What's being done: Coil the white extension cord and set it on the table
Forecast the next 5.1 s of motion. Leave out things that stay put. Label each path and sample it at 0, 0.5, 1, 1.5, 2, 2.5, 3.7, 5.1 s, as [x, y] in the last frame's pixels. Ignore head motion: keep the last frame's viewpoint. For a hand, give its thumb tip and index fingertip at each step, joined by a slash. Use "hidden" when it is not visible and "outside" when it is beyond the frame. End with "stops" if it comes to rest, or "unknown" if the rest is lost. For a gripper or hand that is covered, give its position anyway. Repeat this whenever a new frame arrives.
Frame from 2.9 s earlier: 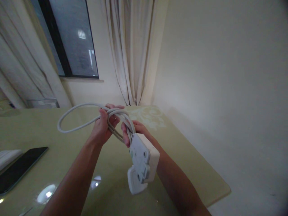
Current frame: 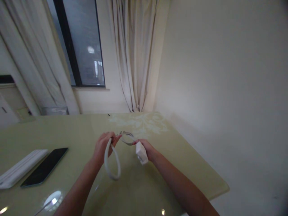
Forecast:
white extension cord with socket block: [127, 143] [134, 153] [136, 155] [139, 155] [140, 146] [138, 146] [130, 148] [131, 154]
left hand: [121, 136]/[114, 143] [112, 147]/[114, 150] unknown
right hand: [135, 142]/[136, 145] [135, 150]/[137, 151] [137, 144]/[140, 147] [140, 142]/[139, 145] [142, 140]/[140, 142] [143, 140]/[142, 144] [135, 149]/[135, 154] [131, 154]/[132, 155]

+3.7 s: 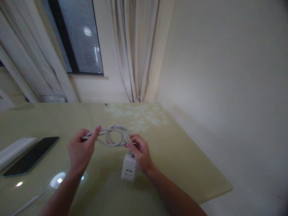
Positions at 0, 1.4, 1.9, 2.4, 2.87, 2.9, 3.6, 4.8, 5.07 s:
white extension cord with socket block: [119, 143] [123, 149] [122, 146] [109, 150] [88, 128] [88, 127] [88, 127] [98, 130] [111, 132]
left hand: [100, 128]/[94, 140] [121, 142]/[119, 139] [120, 142]/[116, 135] [114, 134]/[110, 131] [98, 123]/[102, 121] [99, 125]/[103, 121] [122, 144]/[127, 144] [101, 133]/[102, 130] [112, 138]/[118, 133]
right hand: [127, 143]/[128, 147] [125, 147]/[126, 148] [120, 149]/[120, 149] [115, 153]/[114, 142] [124, 147]/[123, 141] [125, 146]/[123, 141] [122, 144]/[123, 143] [131, 134]/[130, 134] [136, 129]/[135, 130]

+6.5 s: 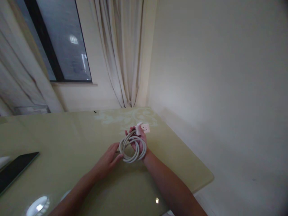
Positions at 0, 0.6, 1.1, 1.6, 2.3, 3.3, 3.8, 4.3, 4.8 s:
white extension cord with socket block: [134, 144] [135, 146] [134, 149] [131, 150] [129, 147] [128, 113] [135, 110] [122, 114] [115, 119]
left hand: [122, 152]/[125, 144] [123, 157]/[126, 141] [127, 155]/[127, 144] [126, 154]/[126, 138] [126, 161]/[134, 162] [113, 134]/[113, 137] [117, 111]/[120, 118] [110, 107]/[115, 115] [109, 115]/[112, 113]
right hand: [138, 125]/[136, 128] [141, 123]/[136, 128] [136, 127]/[133, 130] [128, 130]/[127, 134] [132, 131]/[130, 136] [149, 102]/[145, 103] [155, 99]/[153, 103] [128, 111]/[130, 105] [120, 114]/[120, 110]

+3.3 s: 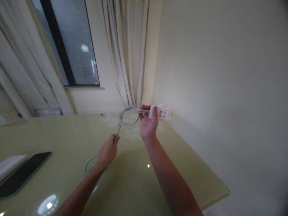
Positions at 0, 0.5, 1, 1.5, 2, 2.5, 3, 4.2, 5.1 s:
white extension cord with socket block: [133, 117] [139, 115] [129, 119] [124, 124] [118, 129] [117, 127] [122, 121] [90, 128] [98, 134]
left hand: [118, 137]/[118, 140] [122, 114]/[125, 121] [116, 111]/[120, 119] [115, 119]/[117, 117] [112, 117]/[113, 120] [111, 114]/[111, 119] [124, 120]/[125, 119] [78, 108]/[86, 113] [72, 102]/[87, 108]
right hand: [154, 105]/[150, 107] [161, 102]/[158, 106] [132, 114]/[135, 109] [125, 118]/[125, 113] [111, 135]/[113, 121] [120, 124]/[124, 108] [118, 127]/[117, 121] [105, 158]/[106, 148] [145, 122]/[148, 117]

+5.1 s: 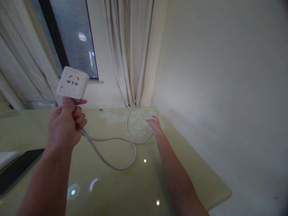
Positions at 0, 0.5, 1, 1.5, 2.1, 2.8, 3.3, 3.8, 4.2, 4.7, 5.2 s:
white extension cord with socket block: [97, 132] [90, 118] [84, 117] [115, 121] [119, 127] [131, 127] [133, 125] [143, 123] [151, 123] [152, 126] [153, 127]
left hand: [68, 96]/[86, 103] [73, 100]/[88, 97] [66, 98]/[79, 98] unknown
right hand: [146, 119]/[149, 115] [93, 138]/[90, 158] [149, 108]/[150, 113] [120, 125]/[124, 127] [110, 132]/[109, 131] [141, 116]/[140, 115] [135, 114]/[139, 115] [149, 115]/[147, 117] [156, 117]/[157, 117] [158, 119]/[158, 122] [171, 128]/[169, 133]

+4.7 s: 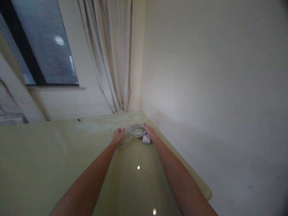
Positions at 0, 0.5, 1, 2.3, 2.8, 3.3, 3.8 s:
white extension cord with socket block: [138, 132] [137, 133] [137, 133] [135, 136] [107, 136] [98, 144] [97, 151]
left hand: [126, 128]/[123, 127] [107, 157]/[104, 166] [108, 154]/[103, 166] [112, 155]/[110, 166] [96, 154]/[88, 146] [79, 125]/[98, 134] [68, 124]/[92, 136]
right hand: [143, 124]/[143, 127] [155, 132]/[154, 137] [150, 133]/[150, 140] [135, 125]/[138, 124] [114, 130]/[111, 128] [111, 130]/[109, 126] [106, 133]/[102, 131]

